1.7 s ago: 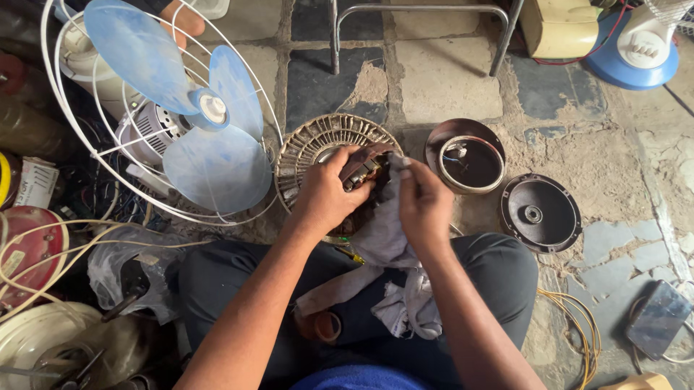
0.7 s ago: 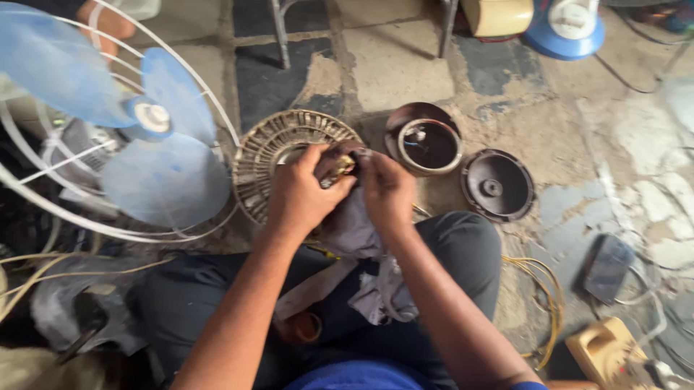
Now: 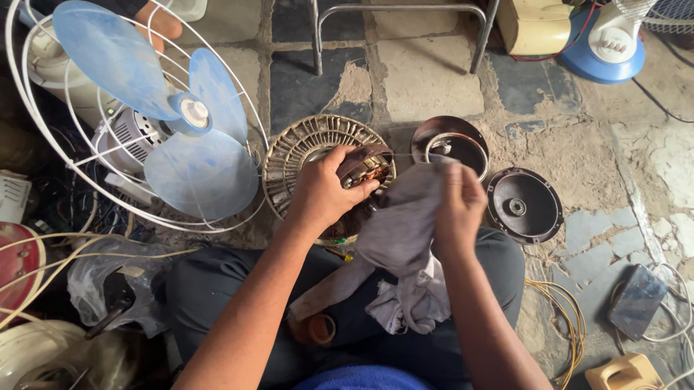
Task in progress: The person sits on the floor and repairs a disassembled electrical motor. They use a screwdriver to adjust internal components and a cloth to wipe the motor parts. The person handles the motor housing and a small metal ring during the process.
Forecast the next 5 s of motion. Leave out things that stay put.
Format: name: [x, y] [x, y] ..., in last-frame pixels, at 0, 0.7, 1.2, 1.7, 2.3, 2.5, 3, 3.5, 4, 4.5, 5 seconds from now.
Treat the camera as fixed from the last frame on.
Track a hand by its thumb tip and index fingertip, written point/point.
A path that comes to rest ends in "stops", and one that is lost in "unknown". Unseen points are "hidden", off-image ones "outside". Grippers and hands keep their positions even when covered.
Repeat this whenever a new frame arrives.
brown motor stator with copper windings and shaft: [365, 169] [365, 170] [357, 168] [367, 173] [364, 172] [363, 172] [362, 172] [364, 185] [359, 170] [351, 164] [356, 157]
light grey cloth: [397, 233] [386, 248] [379, 256] [385, 252] [392, 242] [396, 241] [392, 249] [389, 265] [392, 260] [406, 272] [513, 211]
left hand: [376, 184]/[357, 149] [359, 171]/[359, 151] [362, 190]/[359, 146] [370, 191]/[360, 152] [368, 189]/[357, 151] [366, 189]/[357, 151] [362, 185]/[347, 154] [369, 186]/[356, 159] [366, 179]/[356, 150] [360, 175]/[347, 148] [362, 171]/[349, 140]
right hand: [449, 166]/[436, 166] [389, 176]/[384, 173] [372, 187]/[366, 175] [397, 171]/[395, 163] [429, 179]/[417, 174] [437, 178]/[423, 172] [436, 211]/[439, 197] [415, 265]/[408, 244] [438, 249]/[433, 229] [430, 294]/[420, 263] [454, 223]/[454, 213]

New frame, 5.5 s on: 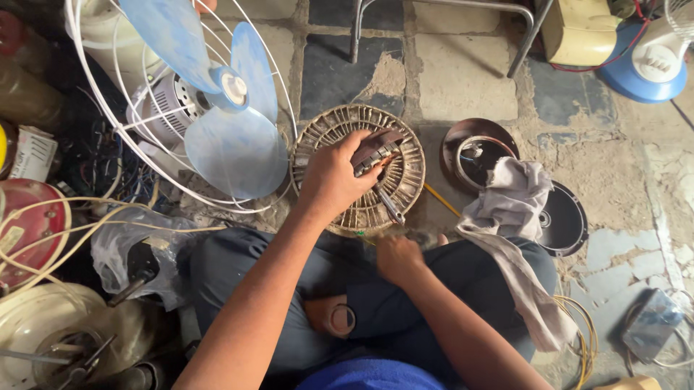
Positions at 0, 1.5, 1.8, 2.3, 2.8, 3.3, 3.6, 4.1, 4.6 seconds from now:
right hand: [386, 252]/[384, 246] [405, 162]/[415, 167] [398, 166]/[408, 170] [404, 160]/[412, 168] stops

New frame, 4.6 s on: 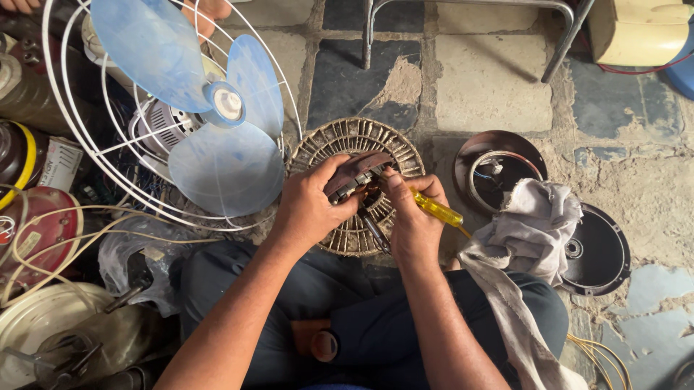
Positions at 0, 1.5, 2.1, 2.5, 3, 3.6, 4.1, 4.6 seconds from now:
yellow-handled screwdriver: [432, 206] [405, 233] [416, 227] [399, 225] [413, 220] [416, 217] [422, 211] [423, 210]
right hand: [398, 179]/[406, 188] [371, 195]/[385, 203] [379, 198]/[392, 204] [368, 195]/[382, 199] [377, 188]/[386, 195] [381, 185]/[391, 193] [381, 182]/[391, 187] [390, 181]/[398, 189]

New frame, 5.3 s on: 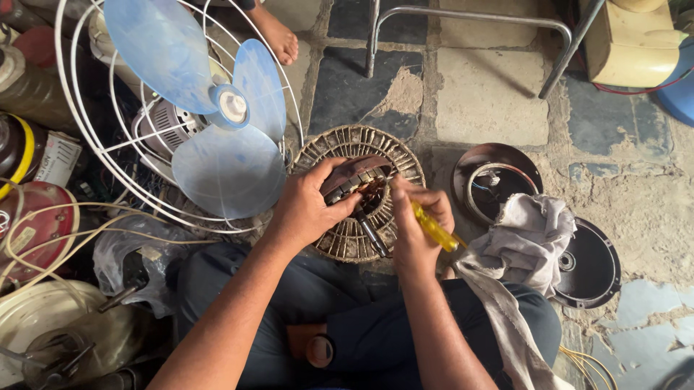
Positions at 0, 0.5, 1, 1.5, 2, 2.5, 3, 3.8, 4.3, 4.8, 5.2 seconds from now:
brown motor stator with copper windings and shaft: [357, 181] [359, 178] [363, 194] [335, 244] [313, 246] [336, 191] [401, 184] [359, 190] stops
yellow-handled screwdriver: [428, 223] [401, 234] [426, 251] [390, 285] stops
small steel ball bearing: hidden hidden hidden hidden hidden hidden [510, 251] [479, 271] [488, 283] [478, 264] [478, 277]
small steel ball bearing: hidden hidden hidden hidden hidden [534, 219] [506, 225] [467, 244] [478, 239] [408, 255] hidden
small steel ball bearing: hidden hidden hidden hidden hidden hidden hidden hidden [486, 267] [474, 245] hidden
left hand: [357, 198]/[348, 164] [362, 201]/[348, 163] [369, 208]/[355, 175] [367, 274]/[374, 251] [361, 280]/[372, 258] [348, 192]/[329, 185] [407, 191]/[393, 160] [466, 263]/[475, 233] [466, 261]/[457, 203] [414, 236]/[424, 235] [466, 260]/[460, 243]
right hand: [400, 193]/[407, 200] [359, 217]/[374, 218] [424, 255]/[423, 242] [387, 193]/[387, 172] [314, 187]/[303, 180] [550, 195]/[540, 188] [525, 221]/[503, 222] [519, 228]/[465, 239] [544, 236]/[477, 242] [500, 245]/[468, 206] [494, 254]/[458, 203]

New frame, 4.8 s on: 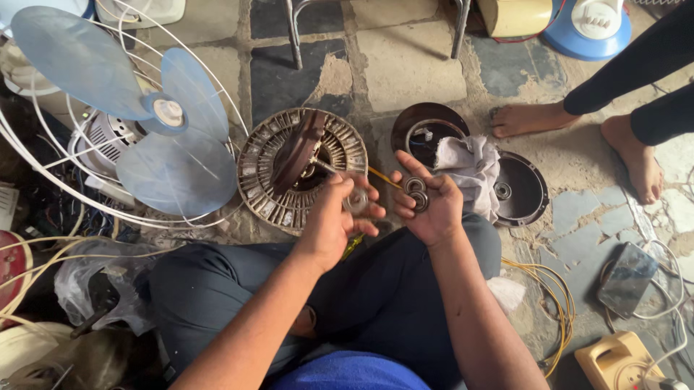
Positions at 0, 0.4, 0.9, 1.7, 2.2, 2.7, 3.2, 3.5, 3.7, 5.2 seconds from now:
small steel ball bearing: [420, 202] [420, 211] [419, 207] [418, 201] [390, 190] [364, 224] [340, 254] [265, 253] [237, 250] [344, 236]
small steel ball bearing: [357, 202] hidden hidden [400, 160] [411, 158] [397, 177] hidden hidden hidden [364, 129]
small steel ball bearing: [413, 186] hidden hidden hidden hidden hidden hidden hidden hidden [377, 146]
left hand: [357, 184]/[366, 182] [407, 197]/[399, 185] [407, 190]/[391, 176] [408, 211]/[401, 198] [393, 198]/[396, 195] [401, 206]/[392, 196] [333, 253]/[338, 245] [250, 241]/[265, 253] [213, 238]/[240, 254] [308, 238]/[293, 208]
right hand: [432, 180]/[402, 156] [427, 187]/[392, 154] [411, 183]/[398, 185] [433, 169]/[399, 167] [440, 159]/[413, 158] [412, 168]/[391, 174] [414, 137]/[412, 140] [378, 138]/[388, 132] [383, 138]/[388, 129] [361, 244]/[339, 229]

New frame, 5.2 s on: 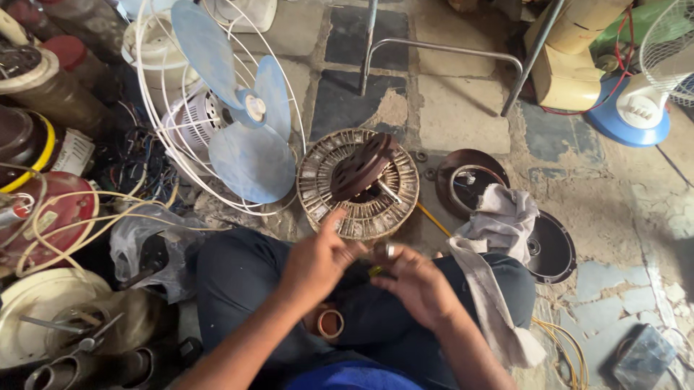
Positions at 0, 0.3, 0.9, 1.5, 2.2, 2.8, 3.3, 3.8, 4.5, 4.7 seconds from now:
small steel ball bearing: [387, 251] [395, 214] [367, 262] [363, 246] [393, 248] [391, 239] [383, 245] [385, 245] [405, 227] hidden
left hand: [358, 245]/[347, 216] [357, 254]/[350, 229] [369, 274]/[362, 249] [28, 252]/[23, 243] [399, 270]/[393, 231] [364, 216]/[357, 202] [366, 216]/[365, 202] [376, 268]/[385, 244] [413, 266]/[396, 207] [412, 260]/[392, 191]
right hand: [403, 261]/[381, 245] [425, 243]/[393, 211] [383, 281]/[367, 259] [381, 256]/[362, 245] [406, 281]/[390, 247] [413, 274]/[392, 241] [403, 278]/[383, 246] [387, 263]/[391, 236] [407, 228]/[405, 213] [386, 251]/[378, 240]

